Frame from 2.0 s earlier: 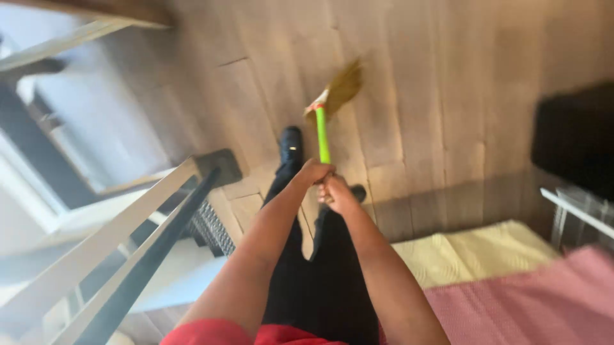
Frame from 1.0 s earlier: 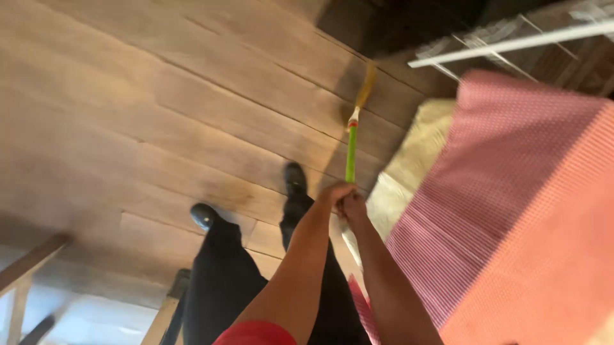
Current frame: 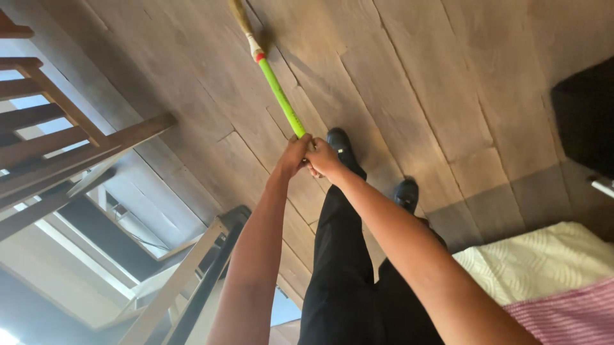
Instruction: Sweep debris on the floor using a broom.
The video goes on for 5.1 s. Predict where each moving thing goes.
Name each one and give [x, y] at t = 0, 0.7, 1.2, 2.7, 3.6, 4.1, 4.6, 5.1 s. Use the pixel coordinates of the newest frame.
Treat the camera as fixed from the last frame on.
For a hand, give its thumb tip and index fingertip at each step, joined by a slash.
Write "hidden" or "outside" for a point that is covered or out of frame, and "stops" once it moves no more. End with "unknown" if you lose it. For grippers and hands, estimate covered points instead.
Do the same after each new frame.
straw broom with green handle: [266, 69] [506, 84] [407, 14] [210, 226] [138, 188] [165, 248] [128, 190] [180, 200]
left hand: [310, 134]/[313, 138] [468, 145]/[460, 146] [435, 107]/[426, 113] [265, 243]/[271, 237] [183, 179]/[194, 177] [197, 222]/[203, 221] [162, 208]/[175, 207] [216, 202]/[227, 205]
right hand: [301, 149]/[305, 147] [484, 129]/[479, 133] [450, 107]/[445, 111] [265, 248]/[270, 249] [183, 192]/[188, 194] [184, 242]/[188, 238] [164, 212]/[165, 220] [214, 214]/[217, 219]

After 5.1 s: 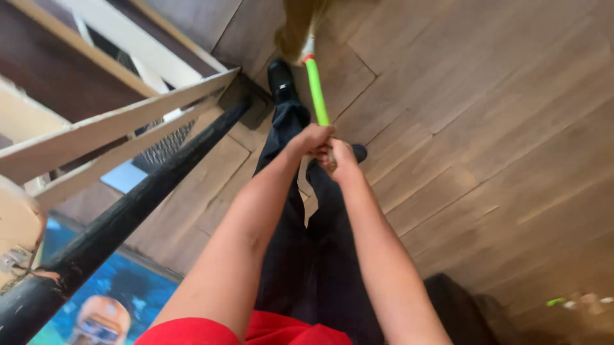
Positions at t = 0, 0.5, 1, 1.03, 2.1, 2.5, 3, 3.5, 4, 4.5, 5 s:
straw broom with green handle: [312, 69] [447, 65] [541, 46] [553, 41] [510, 220] [504, 193] [557, 179] outside [579, 185] [544, 199] [571, 198]
left hand: [333, 127]/[330, 138] [406, 163]/[401, 160] [364, 77]/[359, 92] [372, 72]/[365, 85] [439, 241]/[422, 232] [439, 220]/[431, 214] [497, 196]/[475, 194] [544, 67]/[518, 68] [506, 175]/[497, 164] [476, 213]/[468, 204] [497, 217]/[487, 203]
right hand: [324, 135]/[322, 143] [426, 172]/[421, 176] [486, 117]/[480, 122] [490, 115]/[486, 118] [460, 300]/[457, 291] [454, 234]/[451, 234] [484, 198]/[482, 194] [537, 56]/[536, 63] [520, 160]/[518, 161] [507, 219]/[507, 222] [512, 214]/[510, 217]

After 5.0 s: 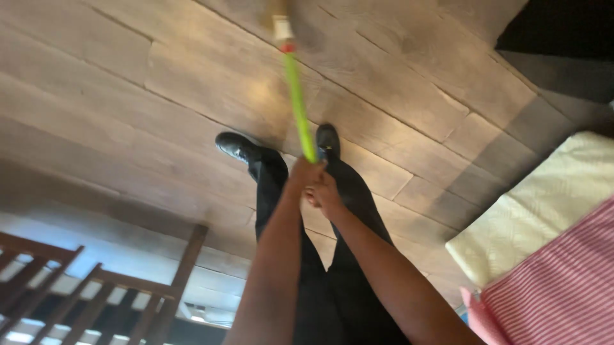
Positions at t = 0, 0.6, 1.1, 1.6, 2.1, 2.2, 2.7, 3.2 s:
straw broom with green handle: [290, 59] [196, 82] [39, 100] [243, 23] outside outside outside [167, 23]
left hand: [324, 161]/[314, 165] [254, 151]/[251, 162] [153, 153]/[155, 160] [274, 140]/[268, 150] [416, 9]/[396, 16] [406, 5]/[391, 23] [274, 51]/[280, 72] [193, 101]/[189, 111]
right hand: [307, 178]/[311, 178] [231, 179]/[235, 178] [150, 177]/[155, 183] [255, 158]/[257, 147] outside outside [261, 78]/[266, 82] [165, 112]/[167, 115]

